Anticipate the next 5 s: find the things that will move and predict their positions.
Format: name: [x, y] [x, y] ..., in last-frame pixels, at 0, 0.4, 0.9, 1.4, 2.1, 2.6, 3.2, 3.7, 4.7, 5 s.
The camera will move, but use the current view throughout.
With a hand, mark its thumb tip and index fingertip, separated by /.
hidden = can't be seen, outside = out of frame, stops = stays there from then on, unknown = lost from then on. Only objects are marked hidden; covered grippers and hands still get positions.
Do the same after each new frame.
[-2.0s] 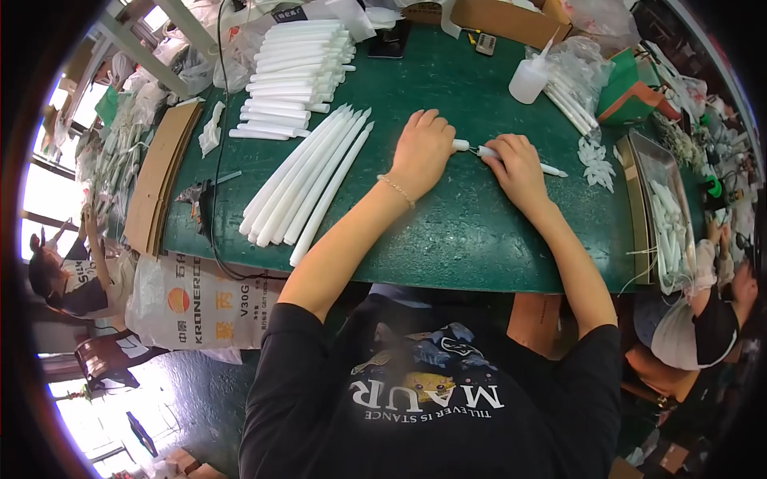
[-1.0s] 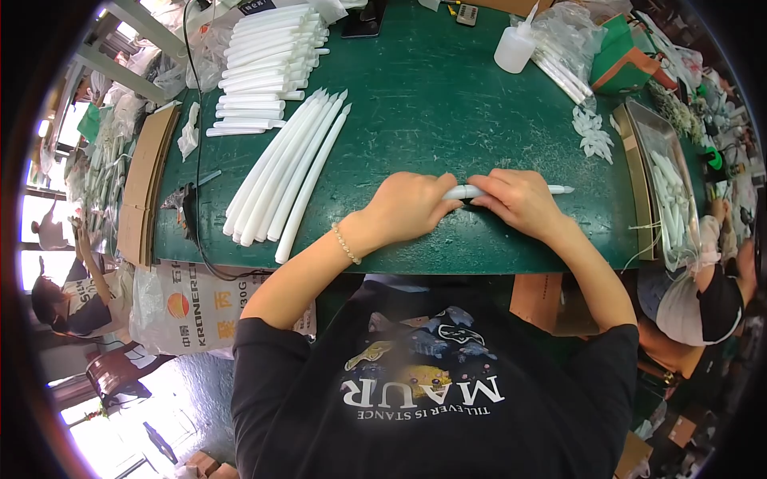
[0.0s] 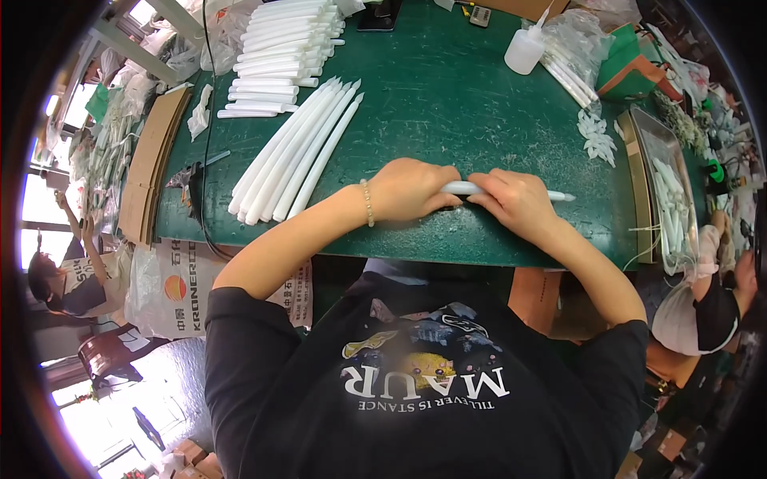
white taper candle: [482, 188] [477, 198] [473, 173] [442, 162] [346, 156] [348, 164] hidden hidden hidden hidden
bundle of white taper candles: [292, 150] [292, 150] [292, 150] [292, 150] [292, 150] [313, 167] [333, 54] [314, 92] [290, 134] [279, 148]
left hand: [454, 202]/[450, 185] [444, 205]/[437, 198] [441, 188]/[426, 183] [413, 184]/[402, 176] [295, 157]/[292, 142] [324, 132]/[306, 145] [326, 61]/[315, 48] [350, 77]/[306, 38] [225, 105]/[230, 104] [206, 129]/[215, 125]
right hand: [477, 197]/[480, 183] [484, 206]/[484, 191] [491, 183]/[484, 165] [461, 172]/[450, 152] [366, 141]/[368, 145] [330, 138]/[329, 148] [345, 65]/[346, 50] [333, 124]/[344, 75] outside outside

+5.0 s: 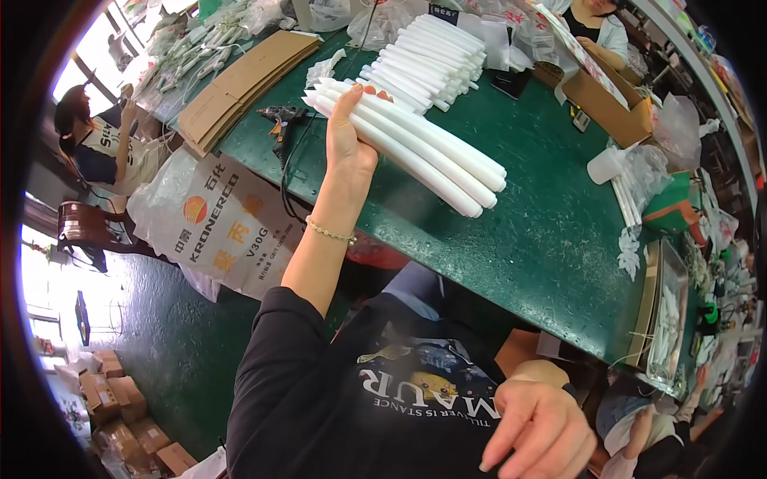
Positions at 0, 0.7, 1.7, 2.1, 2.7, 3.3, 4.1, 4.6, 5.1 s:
bundle of white taper candles: [411, 143] [226, 305] [333, 250] [357, 239] hidden hidden hidden hidden hidden
left hand: [361, 86]/[362, 88] [234, 311]/[206, 288] [387, 257]/[381, 248] [398, 248]/[401, 243] [379, 191]/[378, 177] [377, 184]/[376, 171] [371, 206]/[368, 194] [386, 204]/[383, 191] [380, 226]/[376, 212]
right hand: outside [388, 250]/[388, 244] [416, 295]/[410, 287] [417, 227]/[415, 218] [416, 208]/[413, 204] [407, 202]/[403, 198] [396, 221]/[393, 218] [412, 212]/[409, 209] [410, 225]/[407, 223]

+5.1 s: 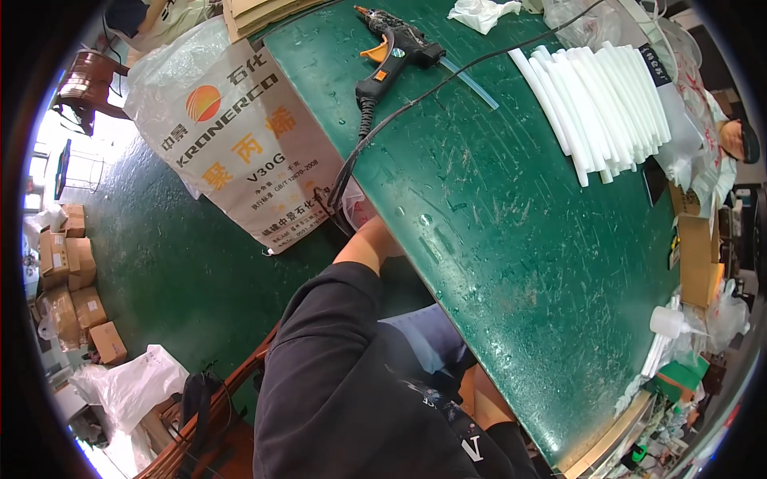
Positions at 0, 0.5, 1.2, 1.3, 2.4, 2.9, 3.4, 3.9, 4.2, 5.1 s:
short white candle base with wires: hidden hidden hidden hidden [654, 477] [675, 408] [653, 400] [590, 393] [589, 405] [550, 412]
left hand: [424, 226]/[428, 208] [402, 260]/[406, 242] [394, 314]/[405, 297] [394, 325]/[406, 308] outside [523, 466]/[539, 477] [618, 378]/[606, 373] [637, 362]/[632, 363] [620, 375]/[617, 370] [620, 271]/[625, 271]
right hand: [465, 257]/[461, 249] [455, 285]/[453, 275] [480, 435]/[482, 416] [495, 450]/[500, 433] [643, 474]/outside [663, 405]/[675, 418] [639, 408]/[649, 404] [590, 398]/[610, 373] [615, 409]/[623, 382] [607, 401]/[607, 388]

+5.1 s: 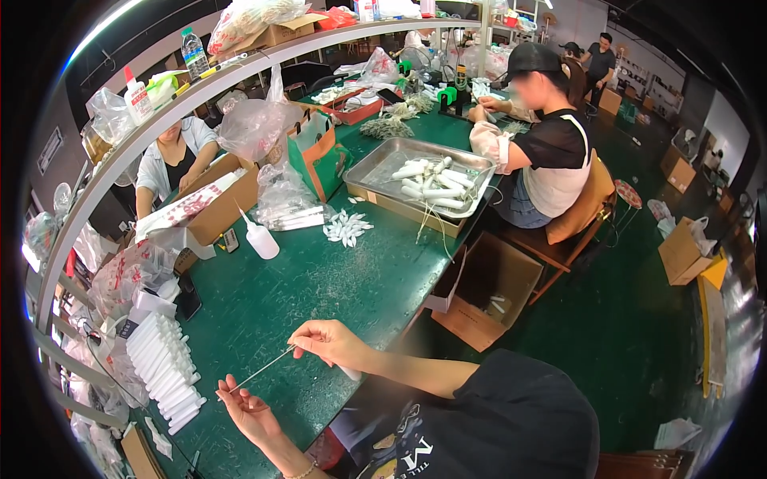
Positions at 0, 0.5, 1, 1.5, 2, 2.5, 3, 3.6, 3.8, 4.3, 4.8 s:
short white candle base with wires: [345, 366] [367, 363] [362, 356] [360, 350] [348, 353] [345, 353] [346, 365] [351, 370] stops
white tapered candle tube: hidden hidden [191, 413] [223, 404] [253, 404] [252, 403] [256, 403] [278, 405] stops
left hand: [218, 393]/[220, 378] [238, 393]/[240, 376] [203, 411]/[193, 403] [232, 401]/[224, 391] [264, 395]/[255, 382] [263, 395]/[254, 382] [268, 391]/[256, 375] [290, 389]/[282, 380] stops
right hand: [299, 340]/[293, 343] [313, 339]/[309, 342] [311, 328]/[306, 332] [312, 314]/[305, 316] [307, 308]/[296, 310] [306, 304]/[295, 306] [293, 336]/[288, 340] [296, 355]/[294, 356] [297, 355]/[294, 355] [297, 358]/[294, 359] [297, 367]/[290, 364]

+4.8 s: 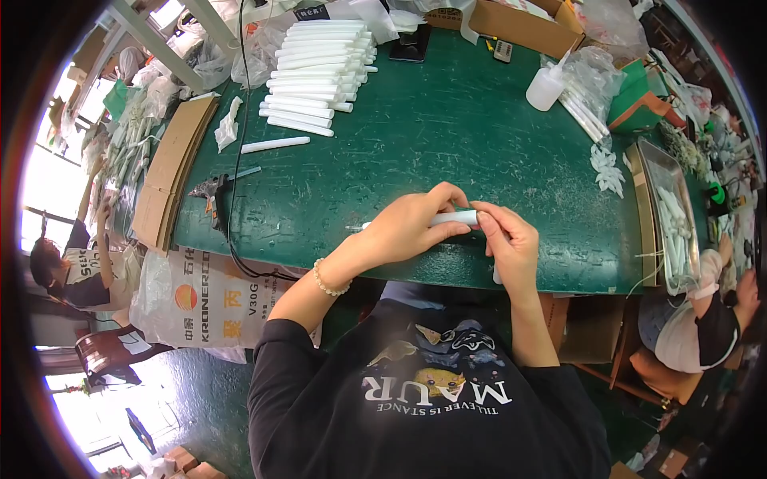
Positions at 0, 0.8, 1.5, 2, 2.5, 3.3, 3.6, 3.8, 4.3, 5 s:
short white candle base with wires: [497, 269] [485, 242] [419, 134] stops
white tapered candle tube: [422, 220] [417, 164] [490, 149] [496, 149] stops
short white candle base with wires: hidden hidden hidden [731, 250] [537, 254] [507, 298] [504, 315] [511, 313] [528, 302] [549, 292]
white tapered candle tube: [274, 144] [274, 144] [274, 144] [274, 144] [274, 144] [274, 144] [274, 144] [274, 144] [274, 144] [390, 163]
left hand: [460, 223]/[460, 207] [334, 85]/[372, 70] [550, 178]/[560, 170] [572, 196]/[578, 184] [491, 211]/[496, 216] [448, 218]/[474, 222] [398, 188]/[433, 202] [400, 216]/[420, 232] [330, 168]/[336, 146] [354, 144]/[361, 146]
right hand: [484, 214]/[477, 202] [491, 194]/[479, 181] [669, 242]/[674, 244] [725, 247]/[730, 243] [542, 264]/[543, 248] [498, 255]/[488, 249] [493, 277]/[492, 275] [501, 271]/[504, 270] [539, 249]/[542, 253] [584, 246]/[581, 249]

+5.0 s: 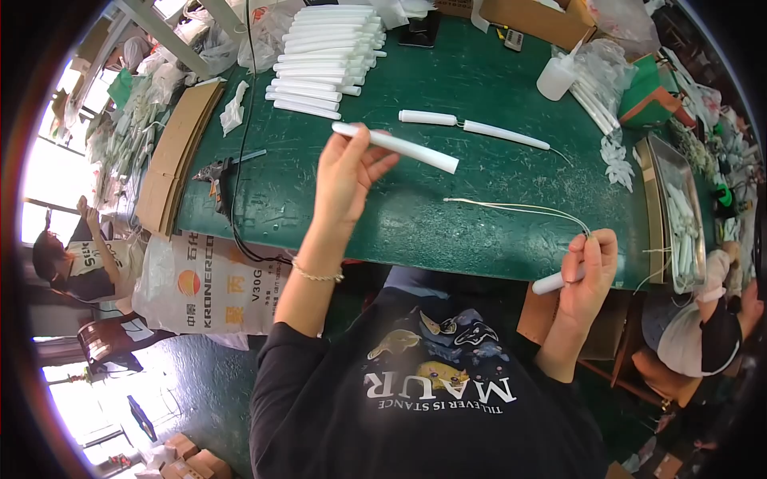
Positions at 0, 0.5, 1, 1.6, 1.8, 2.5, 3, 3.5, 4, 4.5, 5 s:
short white candle base with wires: [556, 280] [562, 269] [521, 253] [497, 259] [489, 266] [480, 273] [480, 275] [473, 272] [413, 174] [442, 142] [432, 140]
white tapered candle tube: [397, 145] [417, 170] [434, 157] [432, 147] [421, 145] [418, 150] [420, 152] [425, 159] [423, 119] [502, 147] [516, 147]
left hand: [360, 125]/[368, 128] [380, 156]/[391, 160] [394, 143]/[401, 135] [393, 130]/[397, 104] [379, 118]/[388, 93] [352, 115]/[381, 98] [348, 115]/[380, 98] [358, 113]/[375, 89] outside [571, 164]/[579, 158] [513, 153]/[530, 132]
right hand: [593, 234]/[589, 238] [605, 229]/[602, 232] [535, 200]/[533, 197] [505, 204]/[500, 202] [498, 209]/[492, 207] [493, 212]/[486, 210] [491, 213]/[484, 212] [485, 211]/[475, 201] [489, 212]/[474, 191] [569, 239]/[559, 232] [697, 240]/[698, 238]

